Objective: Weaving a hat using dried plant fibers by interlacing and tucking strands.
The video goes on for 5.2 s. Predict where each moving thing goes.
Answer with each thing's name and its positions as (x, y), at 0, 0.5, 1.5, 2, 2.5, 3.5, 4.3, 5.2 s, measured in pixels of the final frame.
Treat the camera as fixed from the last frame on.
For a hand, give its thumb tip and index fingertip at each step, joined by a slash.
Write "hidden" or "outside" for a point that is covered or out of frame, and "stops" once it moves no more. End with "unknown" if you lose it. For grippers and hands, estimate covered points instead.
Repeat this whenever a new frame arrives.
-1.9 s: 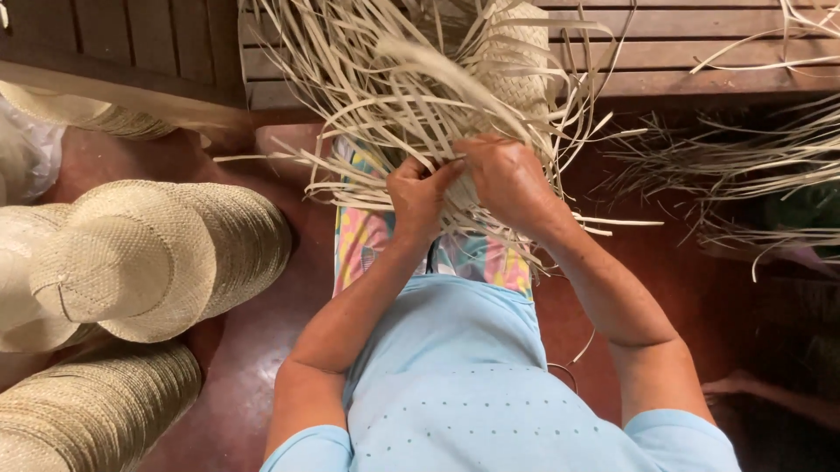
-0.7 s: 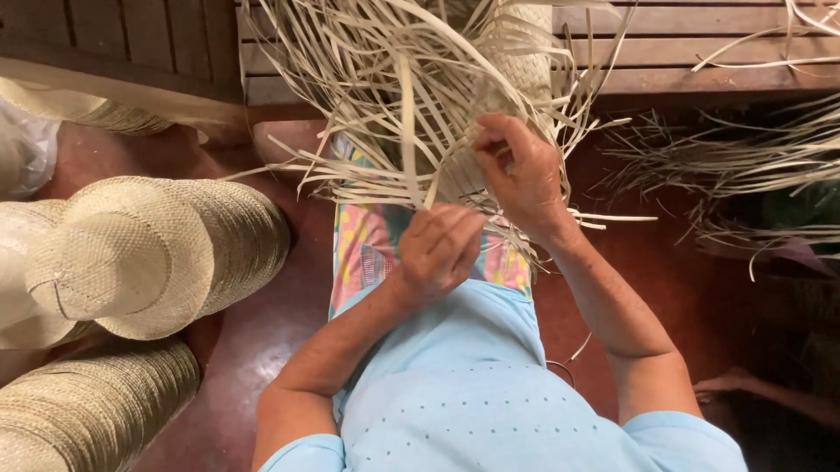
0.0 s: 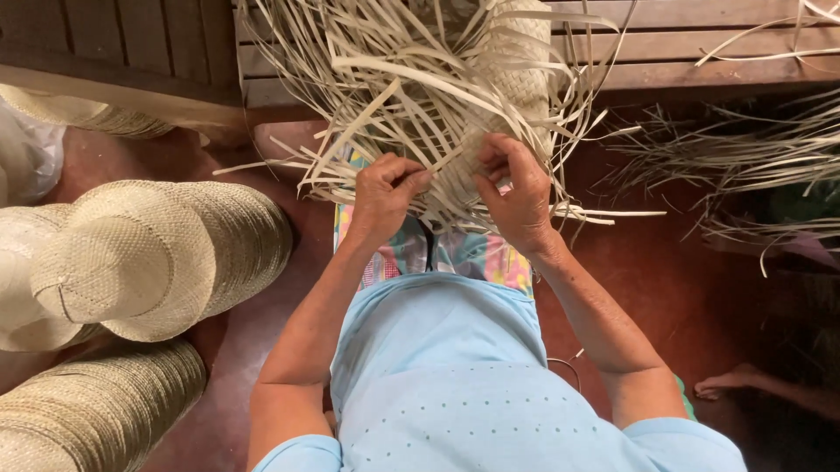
left hand: (433, 172)/(428, 177) (440, 187)/(441, 182) (434, 187)/(434, 187) (443, 180)/(445, 195) (446, 183)/(448, 182) (445, 182)/(446, 194) (450, 173)/(449, 187) (462, 179)/(448, 190)
right hand: (475, 175)/(487, 138) (460, 170)/(450, 159) (437, 173)/(425, 173) (448, 207)/(445, 199) (470, 204)/(473, 199) (455, 178)/(476, 183) (478, 219)/(492, 221) (471, 175)/(474, 194)

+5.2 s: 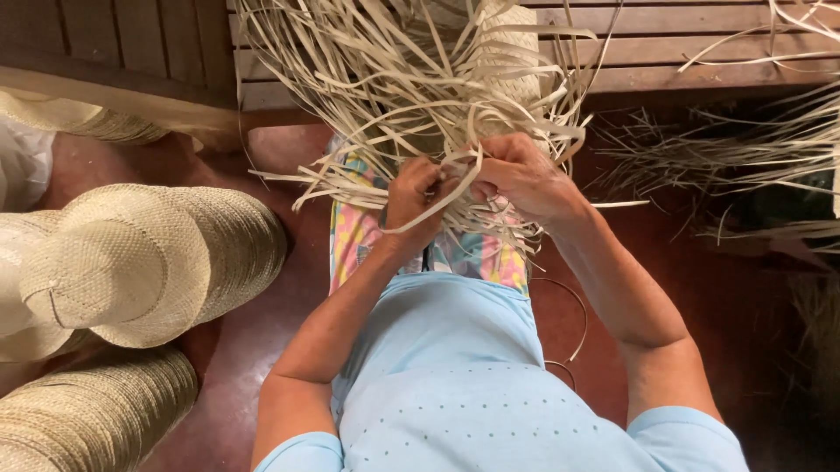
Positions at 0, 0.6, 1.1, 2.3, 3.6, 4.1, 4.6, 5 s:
left hand: (458, 176)/(445, 187) (453, 167)/(440, 192) (461, 166)/(461, 183) (456, 168)/(455, 173) (467, 166)/(456, 166) (466, 159)/(457, 154) (388, 84)/(386, 69) (277, 71)/(291, 78)
right hand: (468, 171)/(472, 189) (455, 151)/(459, 151) (463, 205)/(458, 195) (473, 178)/(475, 185) (487, 293)/(478, 289) (490, 224)/(489, 212) (484, 228)/(496, 217) (563, 199)/(549, 208)

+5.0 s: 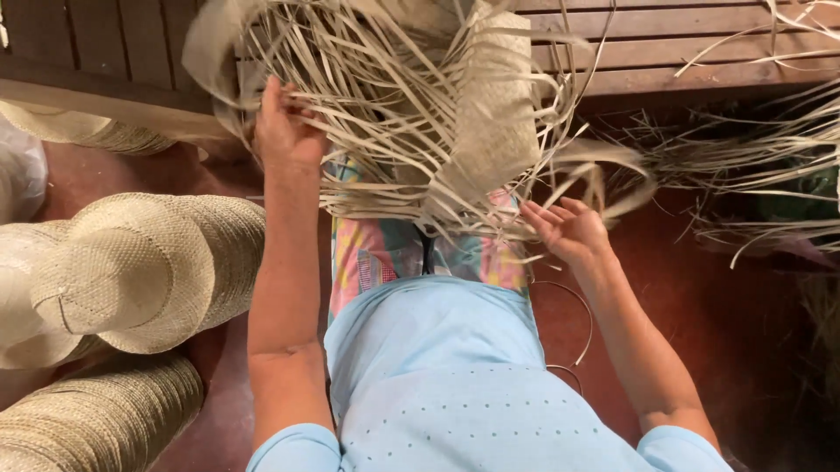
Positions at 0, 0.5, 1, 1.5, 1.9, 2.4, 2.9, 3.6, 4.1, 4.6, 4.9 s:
left hand: (275, 81)/(289, 88) (423, 175)/(432, 178) (456, 167)/(441, 174) (445, 166)/(436, 171) (440, 162)/(437, 184) (418, 220)/(415, 218) (424, 181)/(415, 191) (431, 201)/(425, 204) (432, 207)/(433, 208) (437, 204)/(432, 209) (440, 204)/(433, 208)
right hand: (560, 202)/(547, 210) (465, 212)/(471, 207) (469, 200)/(469, 196) (449, 164)/(445, 163) (397, 221)/(396, 215) (463, 187)/(468, 189) (456, 212)/(461, 212) (458, 217)/(464, 222) (445, 200)/(437, 191) (434, 204)/(437, 196) (431, 194)/(437, 195)

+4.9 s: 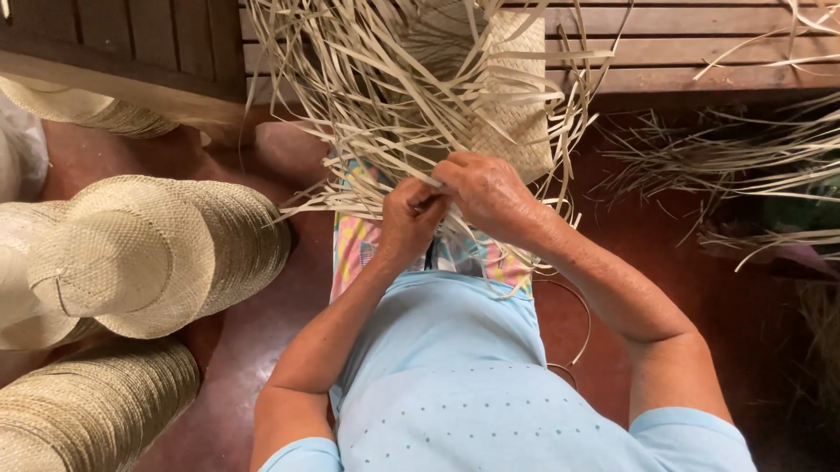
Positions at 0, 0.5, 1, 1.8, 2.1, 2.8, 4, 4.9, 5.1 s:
partly woven straw hat with loose strands: (478, 105) (476, 104) (478, 106) (480, 107) (490, 111) (500, 111) (476, 107) stops
left hand: (449, 197)/(442, 201) (442, 186)/(438, 183) (439, 189)/(439, 204) (445, 198)/(444, 215) (475, 201)/(475, 198) (489, 205)/(484, 209) (443, 190)/(445, 184) (454, 186)/(452, 198) (452, 188)/(449, 197)
right hand: (441, 187)/(447, 188) (443, 181)/(444, 181) (440, 192)/(440, 187) (479, 211)/(479, 197) (508, 225)/(505, 211) (499, 227)/(501, 220) (463, 217)/(463, 213) (463, 172)/(447, 155) (462, 173)/(459, 171)

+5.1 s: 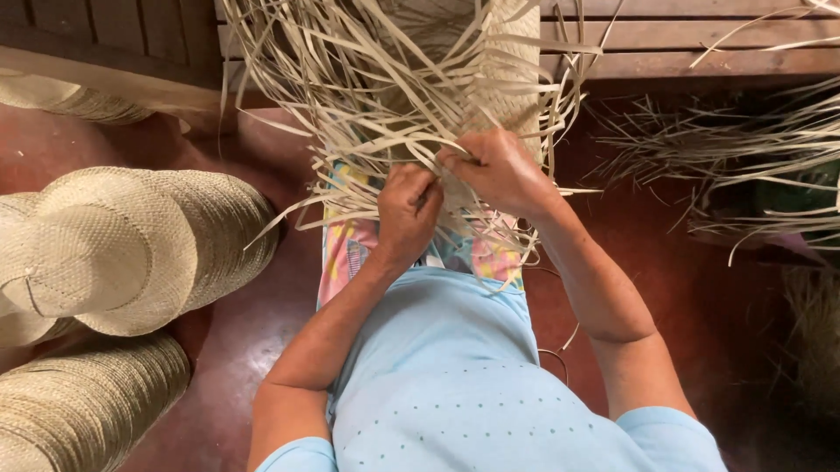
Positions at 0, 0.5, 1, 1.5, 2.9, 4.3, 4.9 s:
right hand: (452, 166)/(449, 163) (453, 200)/(449, 196) (469, 189)/(474, 172) (472, 202)/(481, 203) (449, 151)/(450, 160) (482, 194)/(472, 190) (461, 168)/(454, 175)

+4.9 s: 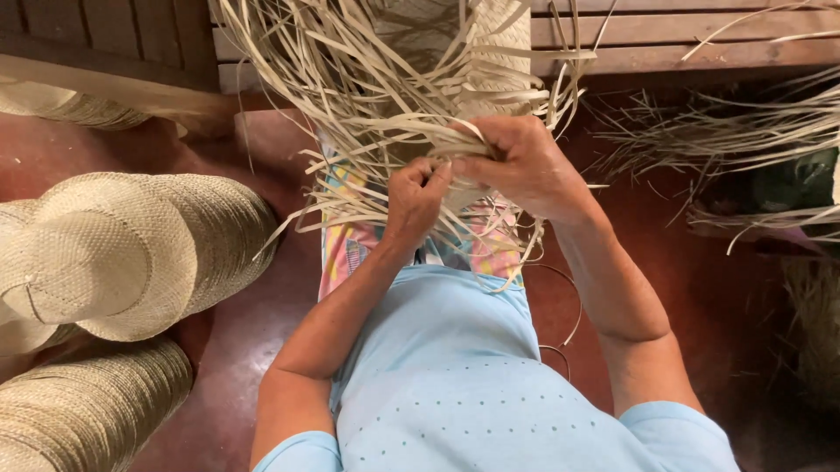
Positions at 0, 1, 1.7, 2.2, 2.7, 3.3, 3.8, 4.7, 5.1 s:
left hand: (448, 166)/(440, 190) (452, 166)/(450, 174) (465, 157)/(452, 183) (464, 163)/(447, 185) (455, 160)/(444, 182) (317, 11)/(328, 20) (427, 170)/(432, 176) (452, 158)/(441, 151) (453, 158)/(436, 160)
right hand: (458, 165)/(451, 172) (453, 141)/(450, 144) (486, 227)/(486, 210) (525, 198)/(539, 201) (477, 219)/(499, 214) (503, 227)/(501, 239) (488, 230)/(495, 236) (553, 112)/(597, 39) (467, 165)/(455, 150)

